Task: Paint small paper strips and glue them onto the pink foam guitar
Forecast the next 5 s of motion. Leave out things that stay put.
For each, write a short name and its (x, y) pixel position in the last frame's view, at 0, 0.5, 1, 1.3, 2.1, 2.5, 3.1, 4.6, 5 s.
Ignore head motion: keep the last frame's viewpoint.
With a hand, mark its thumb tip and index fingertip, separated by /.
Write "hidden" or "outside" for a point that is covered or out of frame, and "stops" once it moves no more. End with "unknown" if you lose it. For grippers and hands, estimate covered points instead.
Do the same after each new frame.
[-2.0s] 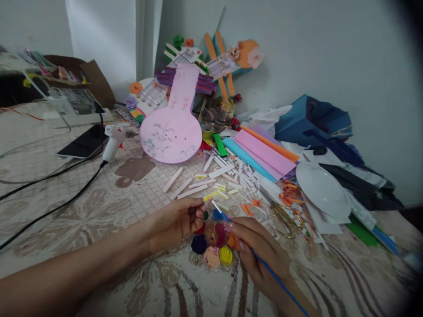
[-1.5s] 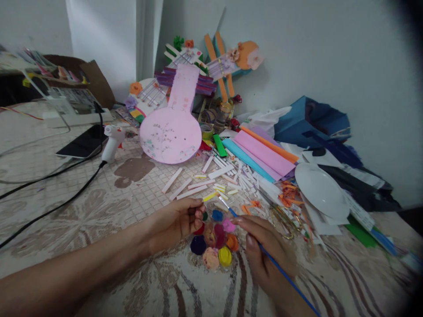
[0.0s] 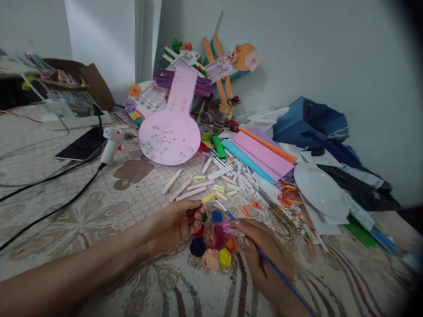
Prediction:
blue paintbrush: (263, 254) (260, 254) (254, 257) (255, 258) (257, 257) (255, 260) (256, 260) (261, 255) (257, 258)
right hand: (245, 242)/(235, 226) (244, 243)/(233, 226) (240, 246)/(229, 229) (240, 245)/(229, 230) (240, 247)/(229, 230) (240, 249)/(228, 232) (241, 248)/(228, 233) (244, 244)/(233, 227) (242, 244)/(232, 228)

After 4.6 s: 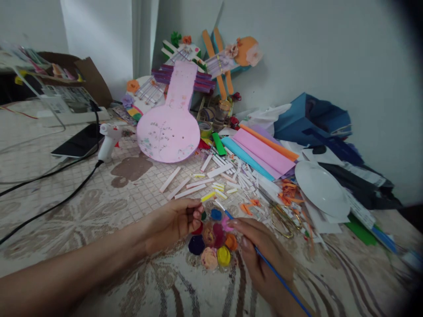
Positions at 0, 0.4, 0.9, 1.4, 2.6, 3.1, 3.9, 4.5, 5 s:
blue paintbrush: (260, 254) (257, 257) (250, 261) (258, 255) (261, 260) (291, 257) (309, 265) (275, 257) (282, 254)
right hand: (244, 243)/(233, 226) (241, 243)/(231, 227) (238, 248)/(226, 231) (244, 243)/(234, 226) (255, 265)/(246, 245) (275, 251)/(262, 236) (299, 255)/(278, 246) (263, 254)/(252, 236) (263, 247)/(252, 231)

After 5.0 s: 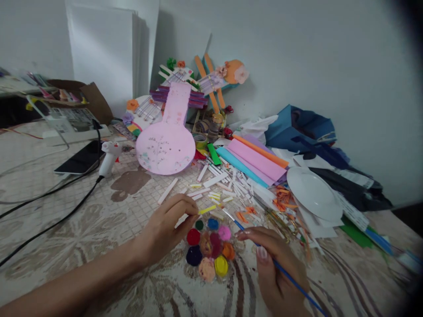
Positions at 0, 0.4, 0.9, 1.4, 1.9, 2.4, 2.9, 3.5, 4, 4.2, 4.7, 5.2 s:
blue paintbrush: (271, 259) (283, 254) (290, 244) (288, 242) (278, 241) (275, 242) (273, 245) (251, 237) (240, 237) stops
yellow-painted paper strip: (208, 210) (217, 214) stops
small white paper strip: hidden hidden hidden hidden hidden hidden hidden (204, 213) (211, 228) stops
left hand: (192, 215)/(199, 219) (184, 193)/(184, 196) (200, 200)/(198, 204) (200, 202)/(201, 200) (189, 221)/(192, 220) (192, 214)/(196, 212) (196, 212)/(197, 213) (197, 216)/(202, 214) (203, 229)/(208, 231) (204, 228)/(207, 228) (207, 229)/(207, 229) (202, 230)/(205, 230)
right hand: (256, 253)/(244, 238) (263, 239)/(252, 230) (270, 230)/(259, 220) (268, 230)/(258, 221) (261, 230)/(252, 221) (260, 232)/(249, 223) (257, 234)/(247, 224) (237, 235)/(231, 223) (223, 234)/(219, 225) (224, 236)/(220, 230) (224, 236)/(221, 225) (222, 238)/(217, 232)

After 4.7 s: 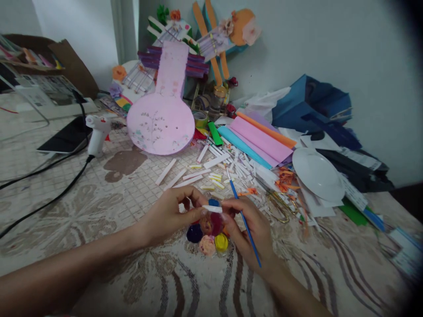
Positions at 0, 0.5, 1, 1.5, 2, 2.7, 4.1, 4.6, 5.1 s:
blue paintbrush: (244, 218) (242, 221) (247, 202) (236, 203) stops
small white paper strip: (212, 209) (213, 210) (206, 195) (205, 196) (205, 194) (200, 195) (199, 199) stops
gold-handled scissors: (275, 200) (275, 200) (275, 200) (276, 200) (277, 200) (248, 207) (237, 208) (235, 207) (234, 206)
left hand: (208, 209)/(207, 209) (203, 211)/(205, 210) (201, 198)/(198, 198) (200, 198)/(197, 199) (201, 197)/(196, 198) (200, 199)/(191, 199) (198, 203)/(191, 199) stops
right hand: (226, 217)/(223, 206) (223, 218)/(218, 213) (248, 202)/(234, 191) (259, 195)/(253, 187) (275, 198)/(282, 201) (245, 216)/(252, 207) (240, 219)/(250, 211) (239, 218)/(249, 209) (235, 214)/(248, 207)

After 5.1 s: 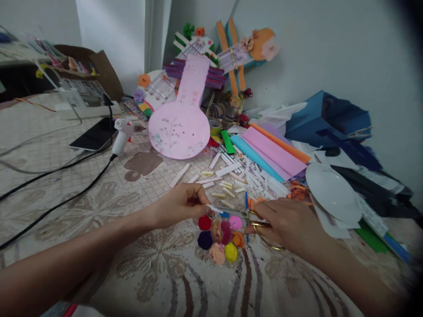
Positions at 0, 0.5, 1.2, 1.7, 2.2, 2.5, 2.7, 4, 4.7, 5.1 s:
blue paintbrush: (247, 211) (247, 211) (248, 216) (268, 218) (289, 212) (294, 221) (296, 235) (289, 241) (283, 248) (282, 247)
small white paper strip: (215, 209) (213, 197) (212, 195) (214, 197) (213, 196) (213, 196) (214, 198) stops
gold-handled scissors: (247, 217) (292, 206) (294, 213) stops
left hand: (214, 213)/(207, 208) (212, 200)/(203, 198) (211, 198)/(202, 197) (212, 201)/(203, 199) (206, 198)/(203, 200) (205, 198)/(204, 200) (207, 201)/(205, 201) stops
right hand: (247, 226)/(260, 219) (291, 206)/(294, 209) (247, 209)/(247, 207) (271, 208)/(261, 205) (291, 211)/(276, 207) (293, 217)/(281, 215) (286, 228)/(275, 234) (280, 238)/(270, 244) (272, 247)/(265, 255) (271, 246)/(265, 252)

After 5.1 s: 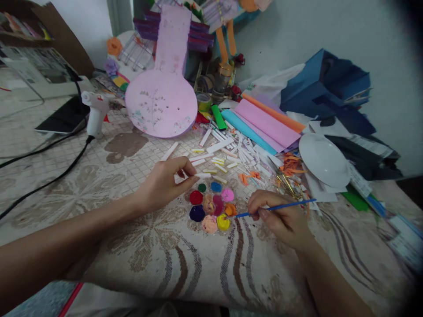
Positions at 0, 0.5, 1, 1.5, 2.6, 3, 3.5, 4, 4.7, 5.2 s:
blue paintbrush: (270, 210) (276, 230) (255, 228) (249, 228) (255, 221) (261, 215) (244, 211) (240, 213) stops
left hand: (195, 177)/(194, 178) (194, 178)/(195, 179) (194, 179)/(194, 182) (195, 180)/(195, 183) (193, 179)/(193, 182) (190, 175)/(191, 178) (188, 172)/(190, 176) (188, 173)/(189, 178) stops
right hand: (260, 211)/(254, 217) (256, 224)/(244, 210) (241, 221)/(227, 206) (241, 221)/(227, 207) (242, 219)/(231, 204) (245, 209)/(232, 193) (233, 209)/(226, 193) (232, 213)/(222, 196) (230, 215)/(219, 197) (230, 216)/(219, 199)

